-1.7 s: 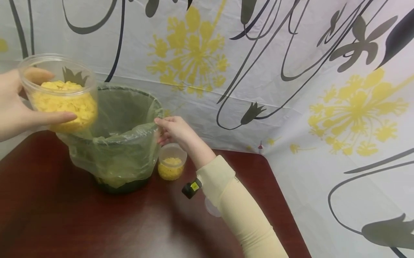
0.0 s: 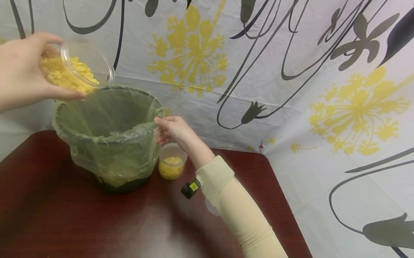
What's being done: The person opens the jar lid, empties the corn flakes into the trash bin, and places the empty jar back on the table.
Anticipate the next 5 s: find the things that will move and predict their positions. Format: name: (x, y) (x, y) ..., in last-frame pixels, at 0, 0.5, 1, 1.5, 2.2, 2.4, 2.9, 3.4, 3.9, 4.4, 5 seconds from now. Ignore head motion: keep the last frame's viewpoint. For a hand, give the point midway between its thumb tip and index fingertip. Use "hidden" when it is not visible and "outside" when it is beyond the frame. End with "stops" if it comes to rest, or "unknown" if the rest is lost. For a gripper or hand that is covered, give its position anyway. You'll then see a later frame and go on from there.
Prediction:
large clear plastic jar: (75, 70) (79, 68) (78, 68) (80, 66) (82, 66) stops
left hand: (72, 67) (78, 65) (76, 63) (81, 64) (82, 65) (83, 65) (83, 65) (84, 65) (85, 65) (85, 65) (89, 69)

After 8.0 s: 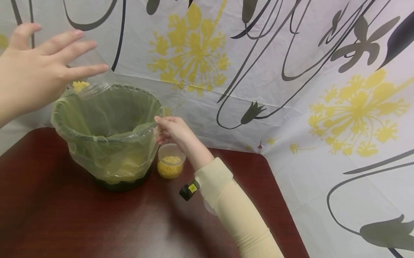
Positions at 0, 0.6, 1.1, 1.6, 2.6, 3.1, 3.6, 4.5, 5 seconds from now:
large clear plastic jar: (84, 67) (84, 68) (84, 70) (86, 71) (87, 74) (86, 75) (86, 81) (78, 91) (82, 90)
left hand: (87, 67) (88, 67) (88, 69) (86, 68) (87, 73) (88, 73) (87, 79) (79, 90) (81, 90)

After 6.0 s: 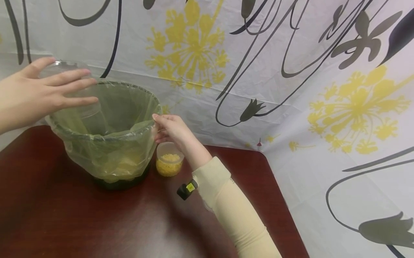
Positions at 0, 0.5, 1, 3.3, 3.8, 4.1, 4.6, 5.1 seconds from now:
large clear plastic jar: (72, 88) (75, 87) (85, 87) hidden hidden hidden (24, 127) (30, 141)
left hand: (71, 87) (72, 86) (84, 88) unknown

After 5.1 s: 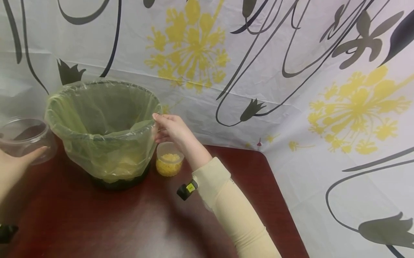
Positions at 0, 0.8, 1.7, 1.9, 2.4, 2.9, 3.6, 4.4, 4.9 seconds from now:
large clear plastic jar: (29, 141) (42, 155) (45, 165) (45, 165) (45, 166) (44, 166) (43, 167) stops
left hand: (23, 136) (39, 158) (41, 169) (42, 169) (41, 169) (41, 168) (39, 168) stops
right hand: (157, 121) (157, 121) (157, 120) (156, 119) (155, 119) (157, 119) (170, 133) (171, 149) (170, 149)

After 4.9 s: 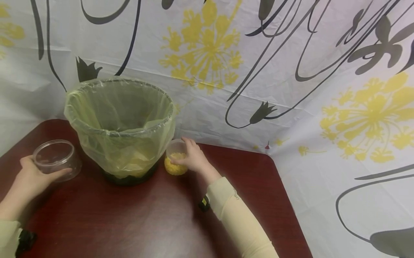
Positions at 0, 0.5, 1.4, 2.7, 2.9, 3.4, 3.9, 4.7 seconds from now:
small plastic jar of corn flakes: (177, 157) (178, 158) (177, 162) (182, 180) (181, 183) (179, 192) (176, 206) (175, 220)
left hand: (54, 163) (55, 163) (54, 163) (89, 180) (111, 189) (149, 201) (164, 208) (173, 220)
right hand: (180, 149) (180, 149) (180, 155) (186, 175) (185, 179) (183, 188) (179, 203) (176, 221)

